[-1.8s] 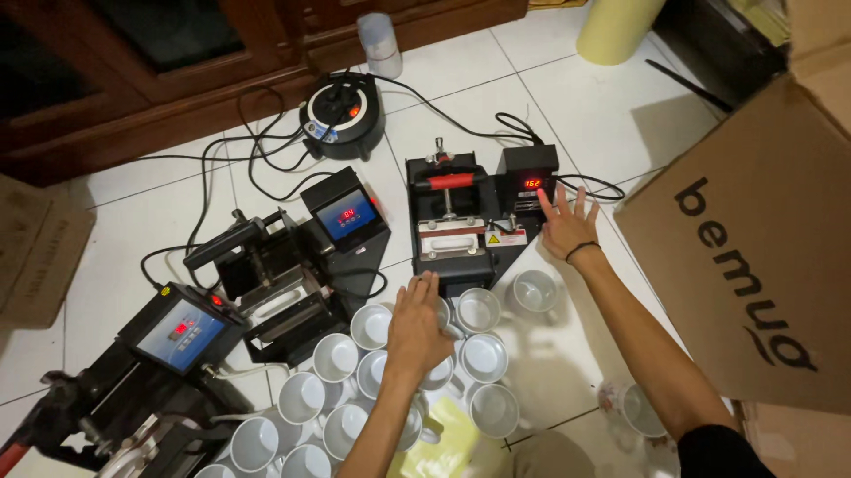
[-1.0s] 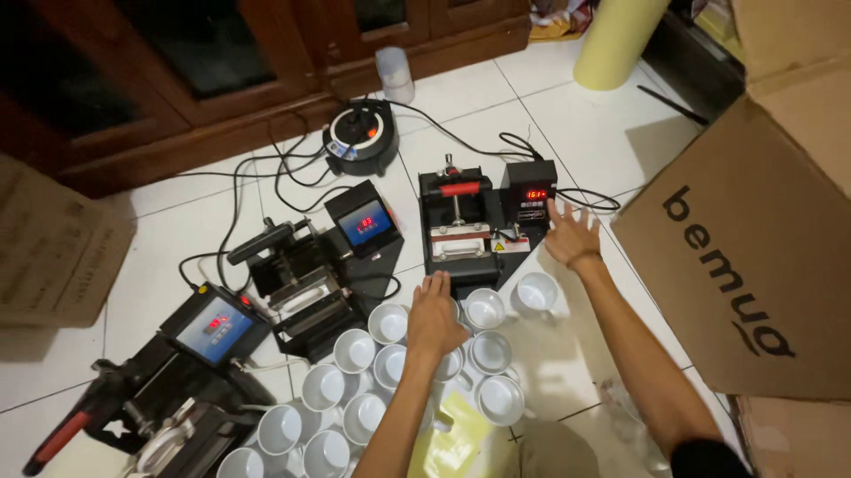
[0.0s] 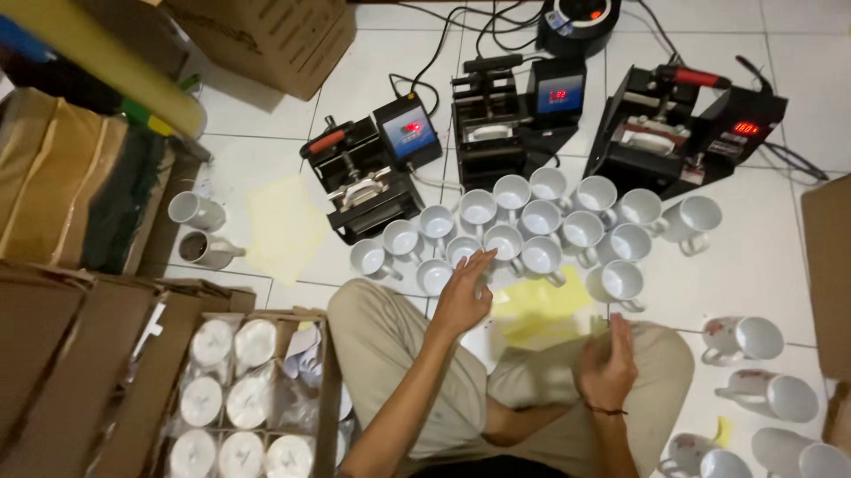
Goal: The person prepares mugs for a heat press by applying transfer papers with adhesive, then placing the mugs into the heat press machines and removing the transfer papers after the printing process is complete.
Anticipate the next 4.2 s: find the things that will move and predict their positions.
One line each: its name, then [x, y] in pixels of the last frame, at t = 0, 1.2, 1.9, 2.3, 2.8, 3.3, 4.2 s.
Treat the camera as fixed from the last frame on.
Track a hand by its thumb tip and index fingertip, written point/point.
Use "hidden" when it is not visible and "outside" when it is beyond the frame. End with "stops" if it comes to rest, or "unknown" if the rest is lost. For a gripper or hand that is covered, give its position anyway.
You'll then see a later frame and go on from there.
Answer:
left hand: [482, 300]/[498, 258] [473, 321]/[489, 302] [472, 321]/[486, 299] [472, 321]/[486, 300] [473, 322]/[487, 302] [473, 324]/[486, 305] [530, 363]/[546, 327]
right hand: [597, 349]/[616, 325] [560, 373]/[561, 351] [560, 369]/[559, 352] [560, 368]/[559, 352] [561, 368]/[558, 354] [560, 368]/[557, 358] [556, 399]/[554, 386]

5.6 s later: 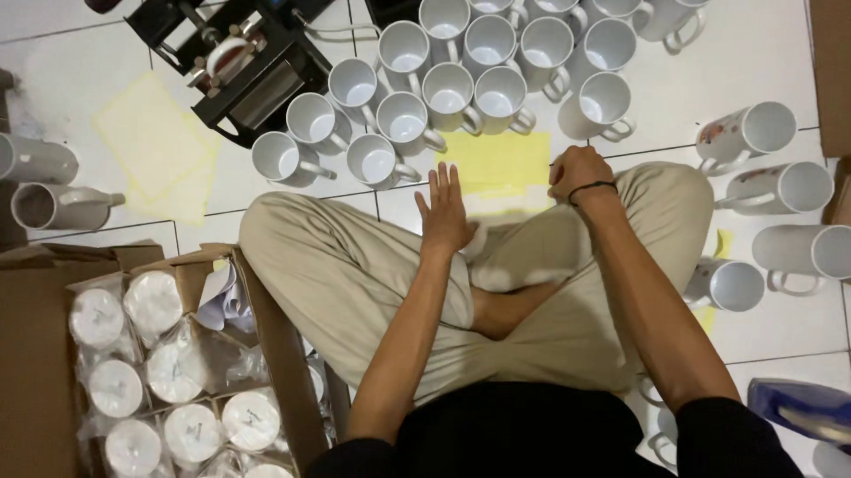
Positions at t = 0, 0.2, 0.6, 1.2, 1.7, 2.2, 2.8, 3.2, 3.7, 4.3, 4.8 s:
plain white mug: [177, 369] [177, 369] [177, 369] [177, 369] [177, 369] [177, 369] [177, 369] [177, 369] [177, 369] [177, 369] [156, 410]
clear plastic mug bag: [181, 369] [181, 369] [181, 369] [181, 369] [181, 369] [181, 369] [181, 369] [181, 369] [181, 369] [181, 369] [152, 407]
left hand: [476, 233]/[453, 176] [482, 225]/[464, 168] [488, 222]/[471, 167] [491, 232]/[499, 176] [525, 203]/[533, 180] [521, 204]/[534, 179] [522, 195]/[530, 179] [496, 193]/[502, 170] [242, 403]/[234, 392] [233, 444]/[162, 459] [230, 441]/[172, 448]
right hand: [557, 196]/[554, 191] [558, 197]/[555, 190] [558, 200]/[556, 199] [556, 203]/[554, 204] [554, 201]/[555, 202] [558, 197]/[560, 198] [545, 191]/[543, 188] [531, 177]/[534, 164] [404, 234]/[395, 233] [183, 353]/[183, 347] [190, 355]/[166, 382]

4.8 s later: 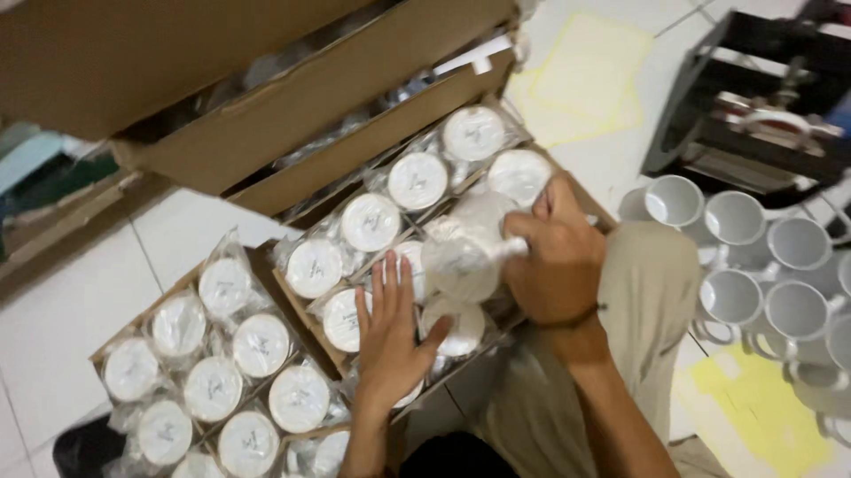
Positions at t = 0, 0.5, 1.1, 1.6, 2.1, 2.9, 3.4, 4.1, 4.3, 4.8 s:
plain white mug: [465, 250] [628, 465] outside outside outside outside outside [698, 447] outside outside
clear plastic mug bag: [465, 244] [638, 458] outside outside [752, 418] [663, 305] [462, 218] [481, 246] stops
left hand: [447, 321]/[406, 266] [586, 472]/[600, 417] [602, 449]/[597, 423] [720, 379]/[721, 402] unknown
right hand: [543, 259]/[518, 255] outside outside outside outside outside outside outside outside outside

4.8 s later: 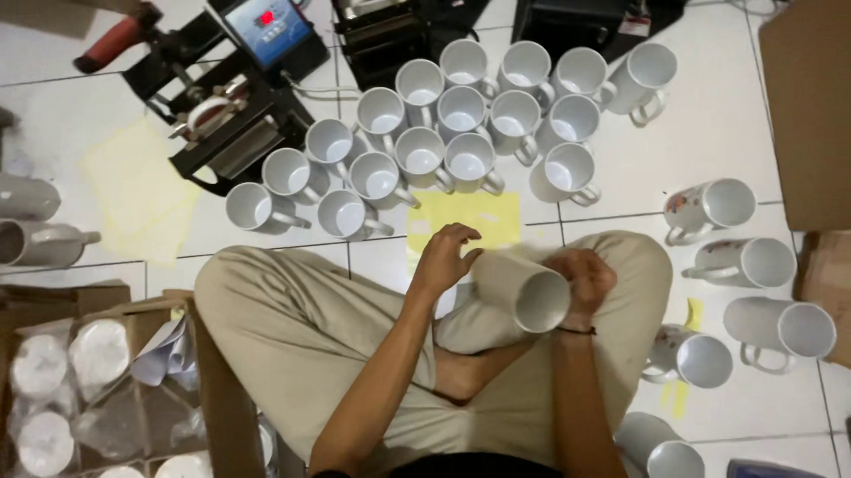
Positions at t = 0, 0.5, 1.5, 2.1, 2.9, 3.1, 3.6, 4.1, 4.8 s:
plain white mug: [521, 289] [519, 279] [497, 251] [558, 236] [517, 243] [517, 239] [547, 246] [568, 251] [520, 238]
left hand: [480, 262]/[482, 245] [498, 320]/[519, 258] [382, 283]/[382, 269] [478, 275]/[443, 254] [458, 232]/[443, 228] [445, 241]/[438, 247] [430, 256]/[406, 242] [473, 281]/[463, 236] [488, 303]/[475, 266]
right hand: [573, 257]/[569, 279] [557, 247]/[559, 271] [523, 253]/[542, 280] [582, 251]/[584, 249] [538, 249]/[536, 271] [536, 245]/[539, 273] [572, 258]/[562, 284] [599, 272]/[578, 286] [547, 246]/[541, 272]

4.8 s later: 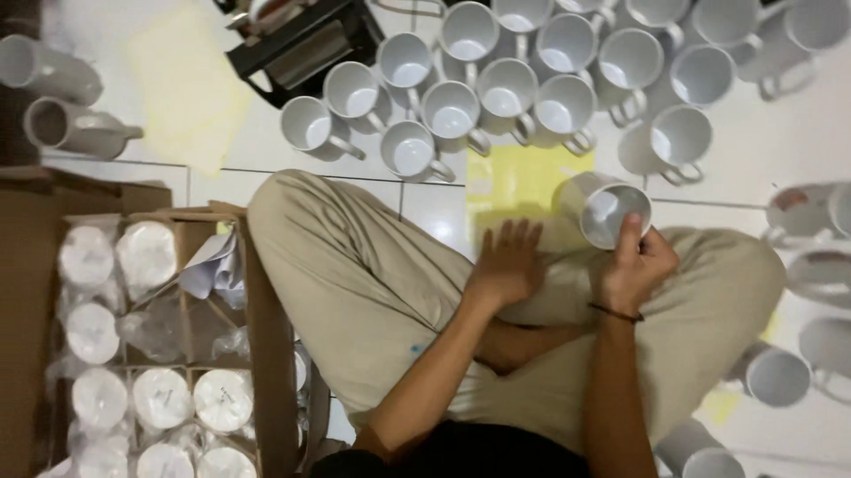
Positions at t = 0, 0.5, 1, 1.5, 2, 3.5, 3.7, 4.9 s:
plain white mug: [608, 212] [581, 216] [574, 214] [567, 216] [559, 220] [552, 211] stops
white mug with printed design: [827, 345] [827, 345] [827, 345] [827, 345] [827, 345] [827, 345] [827, 345] outside
white transfer paper: [823, 344] [823, 344] [823, 344] [823, 344] [823, 344] [823, 344] [823, 344] outside
left hand: [549, 276]/[540, 233] [533, 224]/[534, 192] [538, 202]/[546, 199] [545, 216]/[539, 197] [550, 218]/[540, 202] [624, 249]/[625, 240] [734, 318]/[739, 311] [735, 333]/[753, 325]
right hand: [638, 227]/[622, 255] [605, 220]/[610, 259] [596, 217]/[608, 250] [585, 221]/[593, 252] [573, 229]/[593, 242] [718, 310]/[738, 303] [831, 336]/[847, 335] outside

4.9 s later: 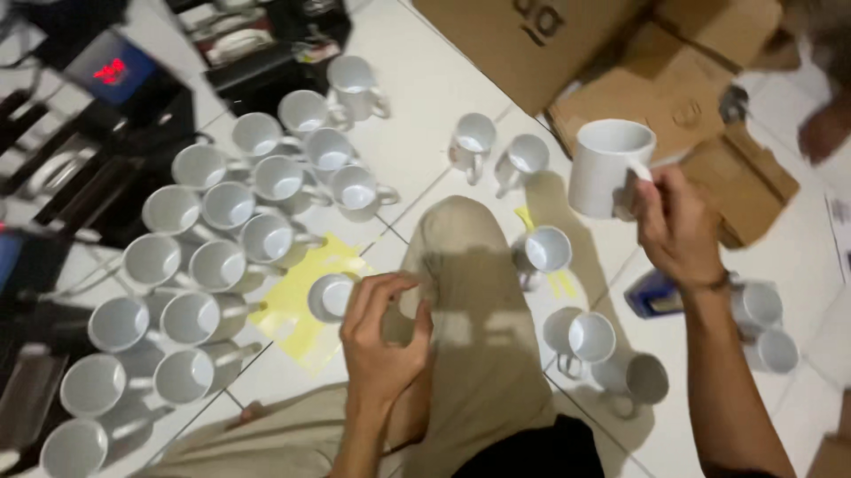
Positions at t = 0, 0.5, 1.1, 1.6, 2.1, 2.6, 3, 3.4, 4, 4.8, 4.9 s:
white mug with printed design: [609, 169] [306, 289] [263, 331] [269, 331] [265, 335] [265, 328] [268, 323] [296, 294] [331, 393] [332, 442] [335, 440]
white transfer paper: [601, 182] [300, 309] [254, 358] [261, 356] [256, 359] [254, 354] [249, 348] [213, 356] [209, 361] outside outside
left hand: [422, 304]/[418, 295] [262, 394]/[230, 413] [241, 426]/[189, 451] [251, 418]/[208, 445] [250, 420]/[218, 448] [223, 431]/[216, 450] [208, 446]/[197, 469] [143, 468]/[143, 473] [29, 457]/[31, 462] outside outside
right hand: [644, 191]/[643, 203] [334, 327]/[341, 327] [291, 377]/[309, 375] [298, 380]/[310, 376] [289, 388]/[304, 381] [298, 376]/[314, 373] [306, 360]/[323, 355] [320, 348]/[336, 341] [361, 409]/[357, 390] outside/[338, 463] outside/[334, 459]

